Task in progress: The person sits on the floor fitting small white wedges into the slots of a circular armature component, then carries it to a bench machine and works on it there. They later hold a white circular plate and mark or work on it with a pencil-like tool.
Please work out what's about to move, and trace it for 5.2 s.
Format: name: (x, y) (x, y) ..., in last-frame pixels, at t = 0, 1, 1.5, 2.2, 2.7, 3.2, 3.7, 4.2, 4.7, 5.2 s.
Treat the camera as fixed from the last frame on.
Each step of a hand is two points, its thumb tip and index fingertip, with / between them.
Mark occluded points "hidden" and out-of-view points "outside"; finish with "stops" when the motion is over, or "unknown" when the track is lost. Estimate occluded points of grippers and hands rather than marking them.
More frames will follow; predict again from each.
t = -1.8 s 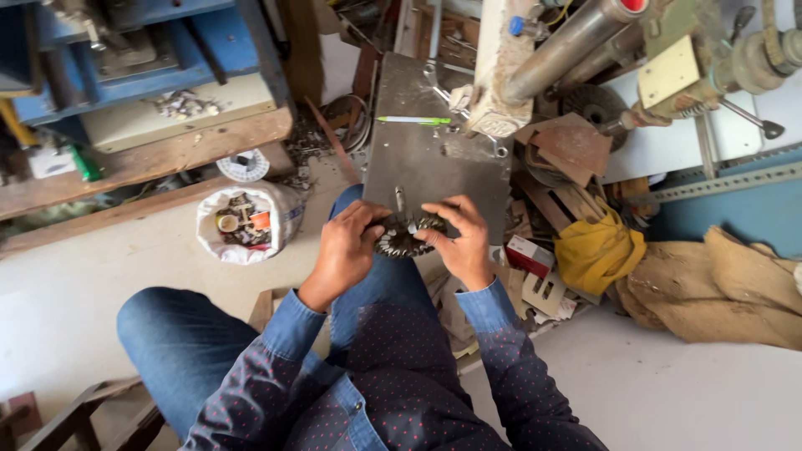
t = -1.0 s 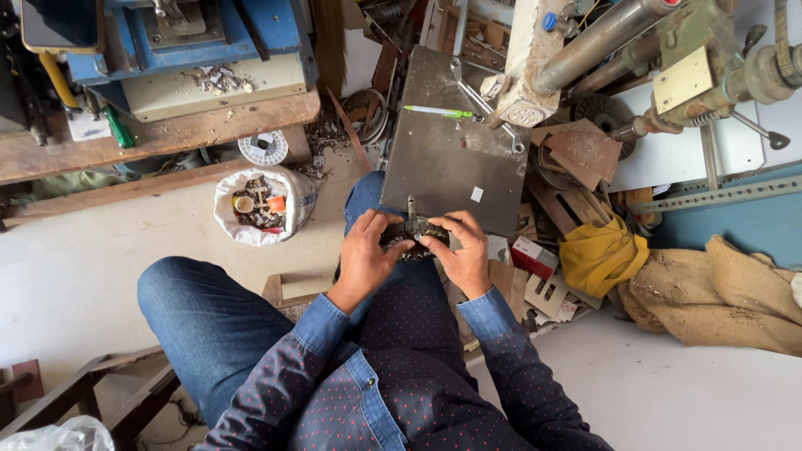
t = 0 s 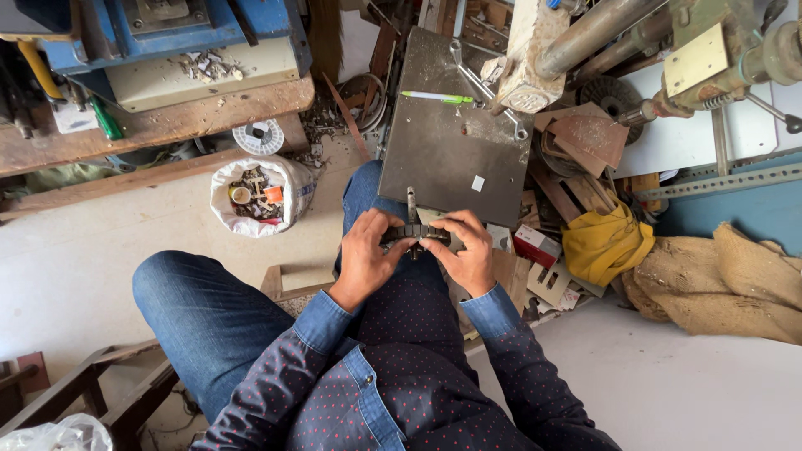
round slotted armature with shaft: (414, 233) (439, 251) (430, 239) (436, 225) (459, 166) (472, 136) (477, 130) (482, 129) stops
small white square wedge: (477, 183) (477, 183) (477, 183) (477, 183) (488, 177) (491, 173) (493, 173) (493, 173) (464, 198) (443, 205)
left hand: (408, 243)/(394, 228) (420, 278)/(417, 259) (417, 261)/(421, 236) (408, 242)/(408, 226) (438, 174)/(432, 162) (455, 137)/(446, 129) (462, 142)/(448, 115) (458, 149)/(442, 126) (442, 220)/(448, 209) (423, 225)/(426, 220)
right hand: (421, 243)/(433, 225) (441, 277)/(453, 262) (432, 258)/(442, 239) (476, 192)/(487, 173) (475, 187)/(487, 182) (480, 186)/(487, 180) (481, 185)/(488, 179) (482, 188)/(487, 179) (459, 211)/(459, 202) (435, 231)/(435, 221)

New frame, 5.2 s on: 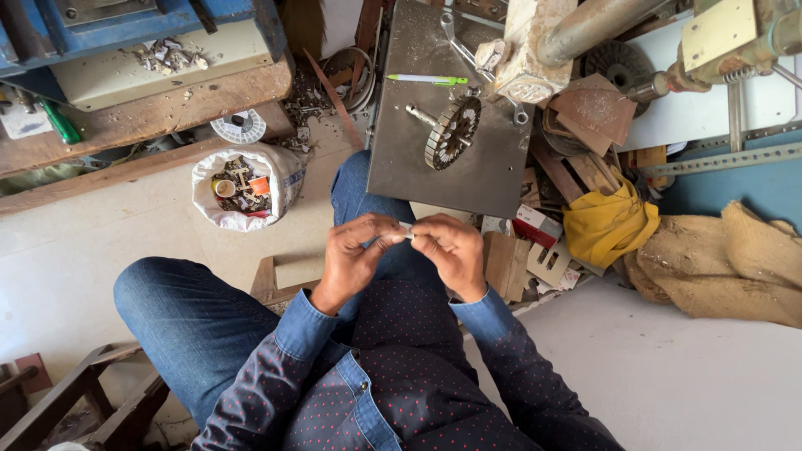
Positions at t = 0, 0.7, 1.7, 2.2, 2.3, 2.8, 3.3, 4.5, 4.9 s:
round slotted armature with shaft: (452, 133) (452, 133) (452, 133) (452, 133) (452, 133) (452, 133) (452, 133) (463, 131) (448, 163)
small white square wedge: (406, 231) (405, 241) (399, 257) (405, 257) (405, 255) (402, 256) (404, 253) (480, 173) (454, 163)
left hand: (399, 237)/(402, 231) (398, 252)/(401, 251) (395, 264)/(395, 258) (402, 266)/(400, 259) (402, 263)/(402, 258) (395, 266)/(396, 257) (401, 259)/(399, 247) (446, 135)/(442, 117) (420, 169)/(417, 150)
right hand: (415, 239)/(414, 229) (411, 255)/(416, 246) (406, 266)/(411, 255) (411, 262)/(416, 255) (412, 262)/(416, 254) (408, 266)/(405, 245) (409, 260)/(410, 244) (473, 178)/(478, 170) (448, 166)/(454, 161)

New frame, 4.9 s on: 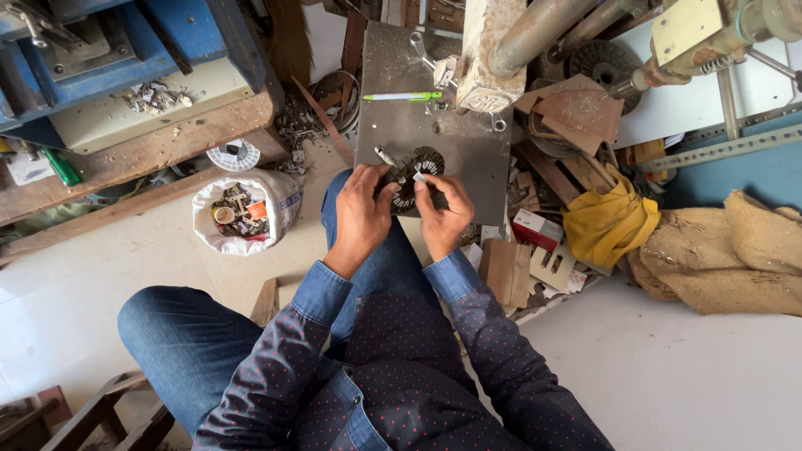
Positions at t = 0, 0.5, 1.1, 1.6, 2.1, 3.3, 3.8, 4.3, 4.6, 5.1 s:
round slotted armature with shaft: (412, 179) (411, 181) (406, 181) (407, 184) (412, 195) (393, 255) (395, 263) (399, 286) (398, 283) (398, 277)
left hand: (393, 185)/(388, 167) (394, 188)/(389, 170) (390, 193)/(385, 171) (390, 193)/(387, 172) (397, 202)/(399, 182) (391, 257)/(383, 237) (396, 270)/(386, 250) (392, 308)/(387, 286) (393, 305)/(387, 284) (385, 291)/(385, 270)
right hand: (421, 181)/(427, 175) (410, 180)/(418, 178) (406, 181)/(411, 179) (417, 189)/(430, 152) (422, 198)/(429, 168) (406, 253)/(417, 236) (410, 266)/(422, 249) (413, 304)/(426, 287) (412, 302)/(424, 284) (416, 286)/(427, 264)

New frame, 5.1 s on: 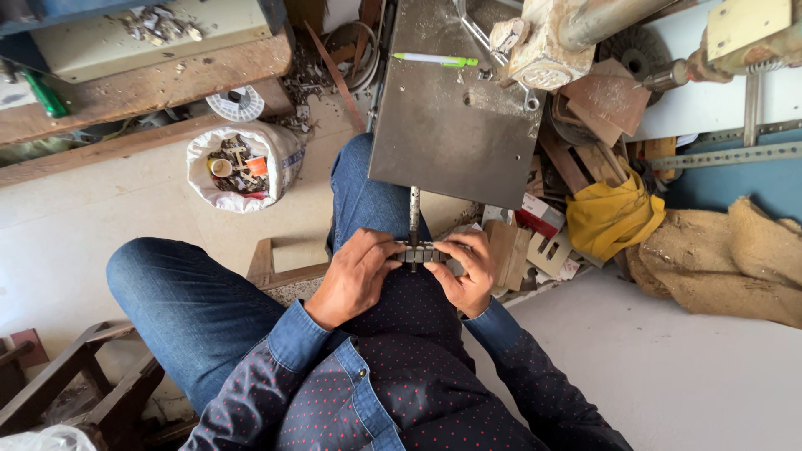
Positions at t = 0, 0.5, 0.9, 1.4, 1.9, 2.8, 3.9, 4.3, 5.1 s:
round slotted armature with shaft: (415, 254) (372, 219) (321, 245) (223, 276) (163, 233) outside hidden hidden outside
left hand: (396, 266)/(400, 246) (332, 210)/(334, 196) (264, 228)/(261, 200) (237, 281)/(236, 259) (131, 267)/(118, 246) outside unknown
right hand: (425, 264)/(439, 242) (351, 268)/(414, 188) (313, 293)/(357, 212) (201, 388)/(147, 243) (339, 170)/(338, 166) (194, 127)/(219, 145) unknown

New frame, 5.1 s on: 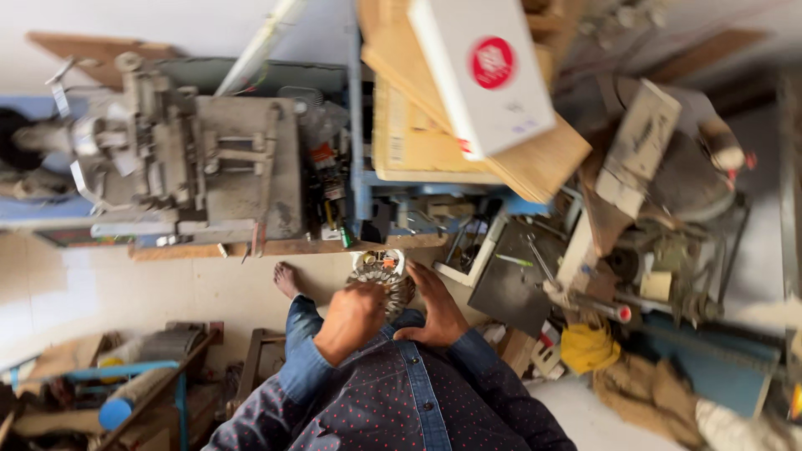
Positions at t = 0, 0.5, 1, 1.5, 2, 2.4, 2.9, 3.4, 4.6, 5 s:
round slotted armature with shaft: (378, 289) (466, 306) (508, 309) (507, 302) (507, 302) (507, 298) stops
left hand: (381, 304)/(380, 297) (479, 328)/(481, 324) (392, 326)/(394, 302) (290, 337)/(276, 320) (287, 338)/(275, 326) (291, 340)/(282, 331) (303, 332)/(293, 321) (186, 290)/(181, 289) (35, 182)/(26, 178) (44, 180)/(29, 168)
right hand: (393, 338)/(410, 263) (451, 326)/(505, 297) (491, 301)/(544, 296) (493, 293)/(543, 297) (489, 291)/(544, 297) (490, 289)/(540, 293) (492, 285)/(543, 294) (397, 311)/(422, 304) (164, 299)/(174, 278) (188, 302)/(196, 283)

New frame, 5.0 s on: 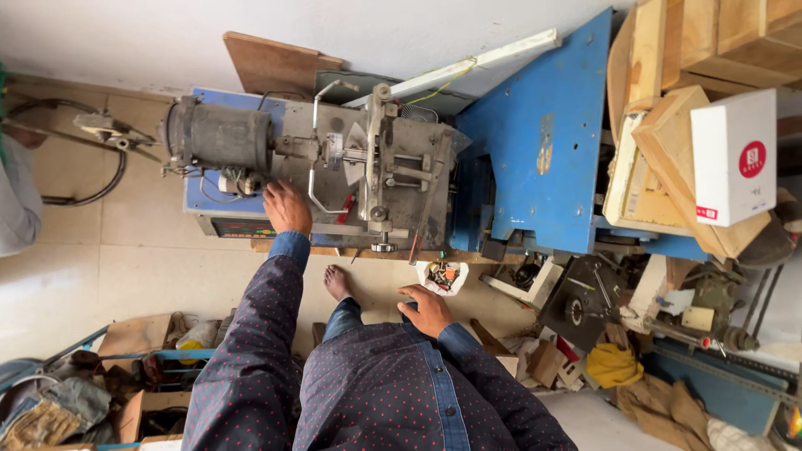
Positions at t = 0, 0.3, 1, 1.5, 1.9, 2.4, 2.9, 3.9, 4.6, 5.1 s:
small red-handled tool: (346, 208) (346, 208) (335, 232) (435, 283) (519, 259) (499, 248) (496, 248) hidden hidden hidden
thin metal hand tool: hidden hidden hidden hidden (344, 310) (366, 322) (363, 326) (321, 186) (311, 172) (317, 169)
left hand: (288, 180)/(279, 168) (295, 176)/(288, 169) (345, 222)/(334, 233) (422, 279)/(409, 268) (351, 299)/(358, 304) (375, 316)/(380, 317) (371, 321)/(375, 323) (322, 194)/(324, 174) (319, 183)/(317, 159) (324, 172)/(319, 155)
right hand: (392, 300)/(391, 284) (401, 302)/(402, 287) (408, 288)/(412, 275) (442, 253)/(433, 256) (523, 241)/(523, 239) (517, 230)/(514, 233) (504, 232)/(499, 237) (378, 192)/(386, 154) (339, 175)/(338, 116) (337, 166)/(331, 120)

